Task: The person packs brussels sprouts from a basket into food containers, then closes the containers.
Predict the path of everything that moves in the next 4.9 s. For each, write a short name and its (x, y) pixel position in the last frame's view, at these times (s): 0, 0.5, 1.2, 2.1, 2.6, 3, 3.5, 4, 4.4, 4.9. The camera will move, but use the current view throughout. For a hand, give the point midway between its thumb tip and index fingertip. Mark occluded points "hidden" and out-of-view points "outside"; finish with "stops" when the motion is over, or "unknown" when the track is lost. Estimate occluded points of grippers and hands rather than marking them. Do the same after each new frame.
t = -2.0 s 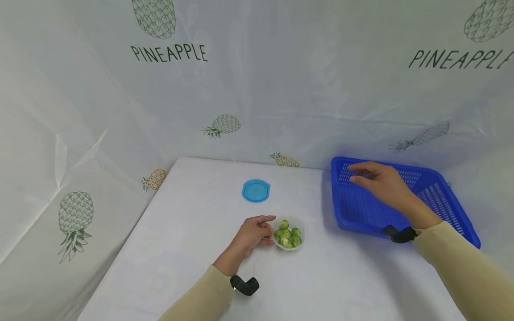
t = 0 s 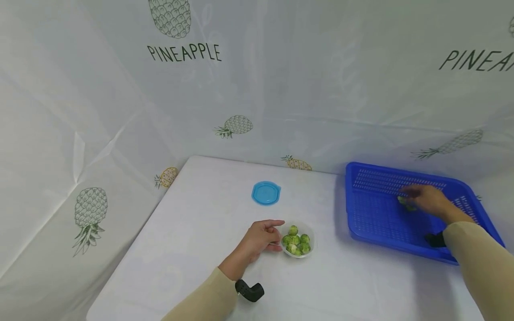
pale green brussels sprout: (402, 200) (395, 204) (392, 202) (370, 186) (367, 184) (371, 182) (370, 182) (364, 185) (358, 188) (346, 195)
right hand: (411, 196) (404, 197) (397, 202) (372, 188) (372, 184) (376, 180) (375, 182) (371, 185) (365, 190) (352, 197)

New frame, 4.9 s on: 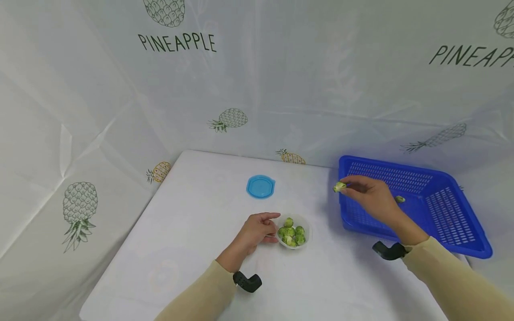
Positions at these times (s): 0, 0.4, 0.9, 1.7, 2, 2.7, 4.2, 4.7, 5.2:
pale green brussels sprout: (340, 186) (327, 194) (315, 203) (305, 219) (303, 222) (298, 225) stops
right hand: (345, 189) (332, 197) (319, 206) (309, 221) (305, 225) (301, 227) (339, 199) (376, 176) (388, 171)

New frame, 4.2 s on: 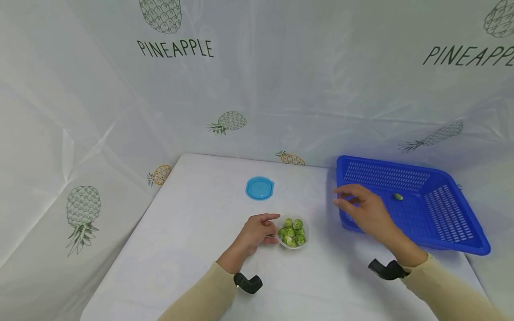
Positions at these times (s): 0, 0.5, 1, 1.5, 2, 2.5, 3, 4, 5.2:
small green brussels sprout: (398, 196) (398, 196) (398, 196) (398, 196) (398, 196) (398, 196) (398, 195) (373, 183) (351, 174)
right hand: (338, 198) (374, 175) (386, 170) (394, 173) (399, 181) (401, 189) (402, 193) (374, 189) (357, 177)

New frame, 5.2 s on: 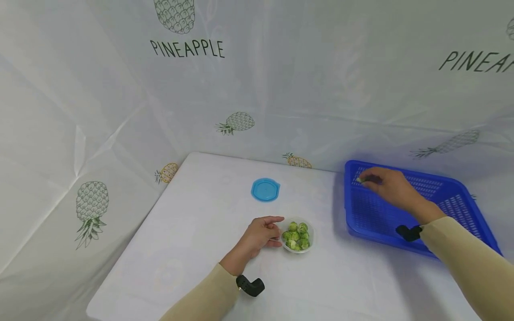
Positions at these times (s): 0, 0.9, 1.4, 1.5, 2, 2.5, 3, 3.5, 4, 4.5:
small green brussels sprout: (360, 180) (347, 185) (335, 197) (331, 200) (320, 215) (308, 231) (301, 235) stops
right hand: (366, 183) (354, 188) (341, 199) (338, 202) (327, 218) (310, 235) (306, 239) (307, 235) (308, 231) (310, 230)

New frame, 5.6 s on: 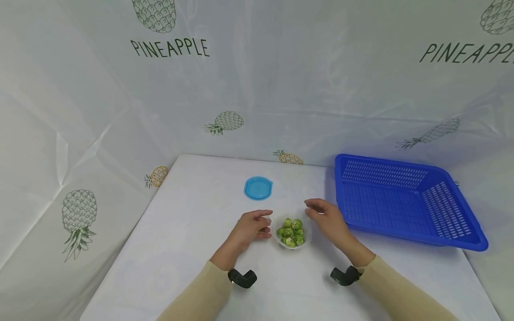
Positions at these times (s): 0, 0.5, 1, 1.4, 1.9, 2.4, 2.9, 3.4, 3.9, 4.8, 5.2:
round light blue lid: (258, 188) (258, 188) (258, 188) (258, 188) (260, 186) (266, 190) (278, 204) (289, 222) (292, 227) stops
left hand: (272, 219) (245, 189) (238, 179) (241, 179) (243, 178) (251, 184) (265, 200) (277, 216) (280, 219) stops
right hand: (308, 207) (298, 182) (284, 175) (276, 182) (277, 179) (281, 184) (294, 198) (306, 217) (309, 223) stops

